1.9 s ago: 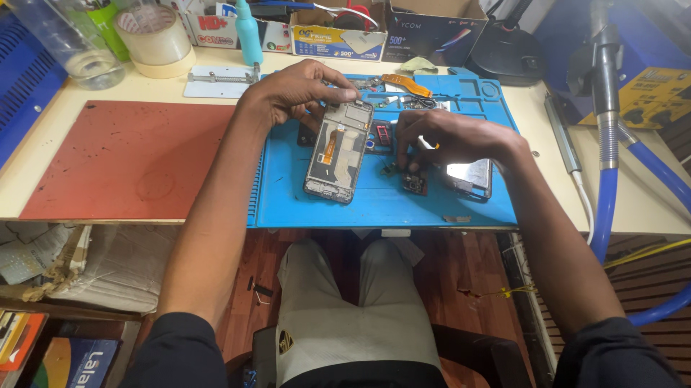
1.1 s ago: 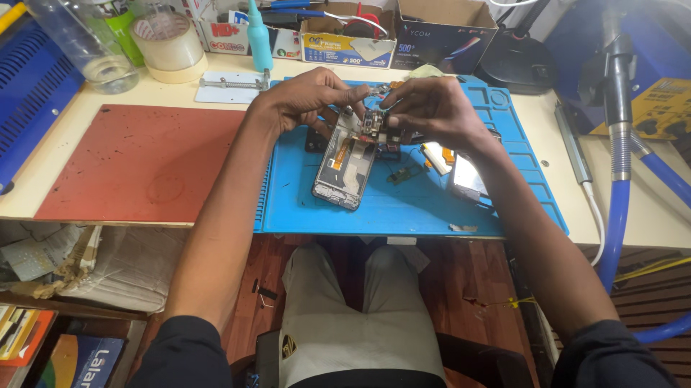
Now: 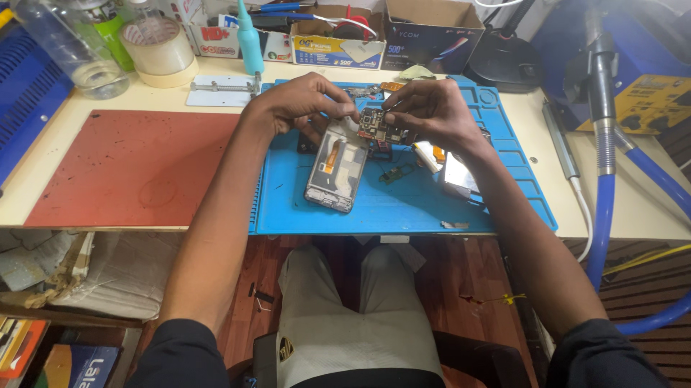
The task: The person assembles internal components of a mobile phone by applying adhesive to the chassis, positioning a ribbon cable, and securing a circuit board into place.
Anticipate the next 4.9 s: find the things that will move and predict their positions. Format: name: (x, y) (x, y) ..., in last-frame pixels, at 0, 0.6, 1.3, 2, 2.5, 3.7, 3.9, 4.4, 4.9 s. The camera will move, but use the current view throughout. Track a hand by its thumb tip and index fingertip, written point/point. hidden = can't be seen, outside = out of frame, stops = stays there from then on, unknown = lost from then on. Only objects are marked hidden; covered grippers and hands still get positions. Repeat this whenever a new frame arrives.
open phone chassis: (338, 163) (336, 160) (344, 162) (345, 150) (344, 158) (346, 160) (345, 160) (348, 159) (354, 162)
phone main circuit board: (382, 127) (366, 127) (366, 129) (365, 117) (361, 113) (357, 119) (357, 120) (359, 125) (367, 123)
left hand: (351, 111)/(355, 118) (340, 62)/(350, 99) (352, 119)/(362, 111) (340, 81)/(379, 97) (331, 84)/(371, 101) (330, 88)/(363, 105) (330, 86)/(364, 104) (319, 81)/(367, 101) (310, 84)/(375, 106)

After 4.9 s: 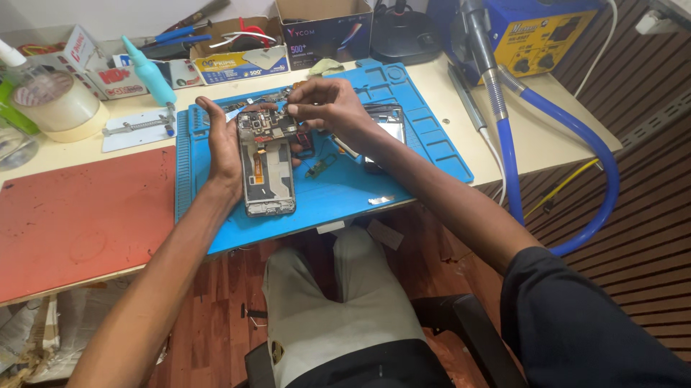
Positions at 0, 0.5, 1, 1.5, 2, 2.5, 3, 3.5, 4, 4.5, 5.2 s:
phone main circuit board: (267, 124) (264, 132) (264, 123) (269, 110) (267, 119) (265, 118) (264, 122) stops
left hand: (195, 102)/(275, 106) (195, 97)/(269, 107) (201, 96)/(275, 103) (222, 99)/(286, 107) (220, 97)/(281, 105) (209, 98)/(284, 105) (211, 97)/(283, 107) (213, 98)/(282, 109) (227, 99)/(278, 104) (245, 110)/(274, 111) (246, 111)/(272, 120)
right hand: (293, 112)/(293, 105) (287, 126)/(288, 118) (292, 111)/(296, 103) (293, 100)/(292, 92) (285, 112)/(283, 102) (289, 110)/(285, 102) (284, 114)/(283, 108) (286, 114)/(285, 109) (288, 118)/(283, 110) (283, 118)/(280, 109) (282, 138)/(279, 118)

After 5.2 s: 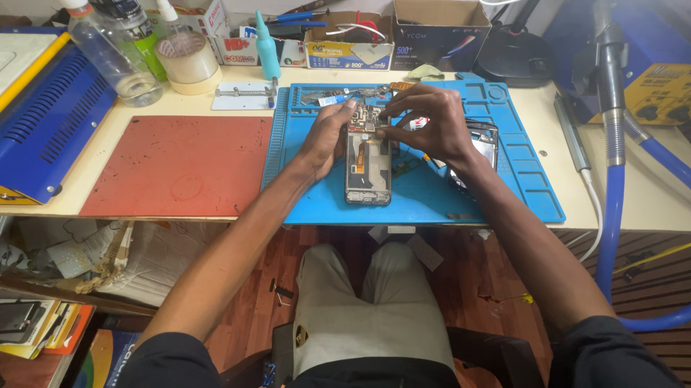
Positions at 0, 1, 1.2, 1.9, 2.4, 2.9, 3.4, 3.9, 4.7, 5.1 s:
open phone chassis: (369, 154) (368, 160) (368, 161) (366, 162) (365, 162) (387, 139) (387, 138) (385, 146) stops
phone main circuit board: (367, 119) (371, 121) (371, 121) (372, 122) (370, 124) (387, 102) (386, 102) (388, 108) stops
left hand: (353, 100)/(371, 114) (375, 121)/(381, 119) (376, 121)/(380, 120) (369, 109)/(374, 121) (365, 108)/(369, 121) (375, 137)/(389, 102) (376, 140)/(381, 97) (376, 122)/(385, 105) (379, 127)/(389, 115) (380, 125)/(389, 116)
right hand: (381, 133)/(383, 113) (390, 127)/(384, 118) (391, 126)/(386, 116) (389, 127)/(379, 114) (387, 126)/(378, 110) (404, 98)/(395, 88) (402, 99)/(395, 87) (389, 114)/(383, 92) (387, 121)/(384, 94) (388, 122)/(384, 94)

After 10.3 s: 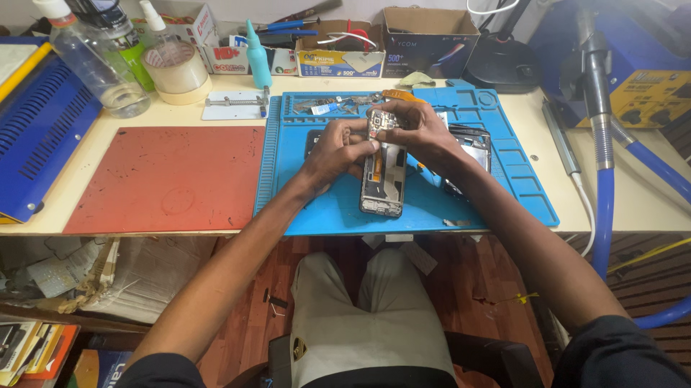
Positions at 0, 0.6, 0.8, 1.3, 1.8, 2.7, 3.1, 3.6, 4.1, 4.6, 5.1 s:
open phone chassis: (384, 163) (383, 163) (383, 162) (383, 163) (386, 164) (379, 169) (377, 167) (348, 136) (333, 123) (346, 138) (357, 148)
phone main circuit board: (384, 124) (383, 124) (383, 125) (384, 126) (390, 126) (388, 131) (386, 130) (347, 102) (328, 88) (349, 103) (366, 115)
left hand: (376, 146)/(388, 132) (383, 156)/(386, 134) (385, 159)/(388, 134) (383, 158)/(387, 133) (389, 172)/(386, 119) (379, 147)/(390, 134) (377, 143)/(387, 133) (336, 113)/(341, 117) (321, 97)/(330, 96) (343, 102)/(358, 101) (366, 117)/(372, 112)
right hand: (381, 135)/(369, 112) (380, 136)/(371, 111) (382, 136)/(374, 112) (382, 138)/(372, 113) (387, 134)/(374, 116) (383, 141)/(391, 112) (383, 138)/(385, 113) (404, 93)/(398, 90) (406, 99)/(401, 93) (431, 105)/(436, 105) (435, 161)/(438, 140)

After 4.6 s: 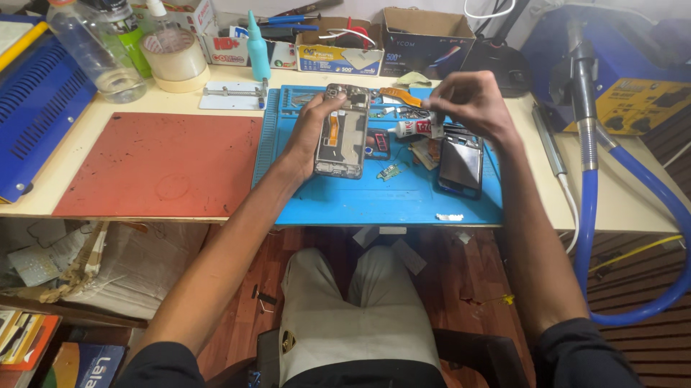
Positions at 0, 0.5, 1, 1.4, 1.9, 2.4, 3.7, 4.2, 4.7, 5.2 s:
open phone chassis: (343, 131) (354, 142) (352, 141) (350, 140) (352, 137) (359, 145) (353, 143) (352, 143) (358, 143) (359, 144)
phone main circuit board: (348, 97) (363, 109) (360, 109) (357, 111) (360, 103) (355, 110) (349, 107) (350, 108) (355, 108) (356, 110)
orange ribbon cable: (424, 154) (424, 152) (428, 148) (427, 133) (411, 114) (379, 152) (362, 149) (362, 151) (367, 151) (369, 152)
left hand: (343, 95)/(356, 95) (364, 111)/(369, 107) (362, 112)/(355, 88) (362, 115)/(375, 102) (351, 109)/(345, 80) (357, 133)/(353, 96) (358, 136)/(353, 96) (360, 136)/(355, 96) stops
right hand: (426, 103)/(431, 103) (429, 158)/(432, 138) (435, 153)/(443, 128) (442, 127)/(441, 107) (414, 98)/(413, 88) (380, 124)/(374, 118) (412, 234)/(419, 234) (394, 247)/(394, 239) (381, 123)/(378, 111) (379, 126)/(376, 119)

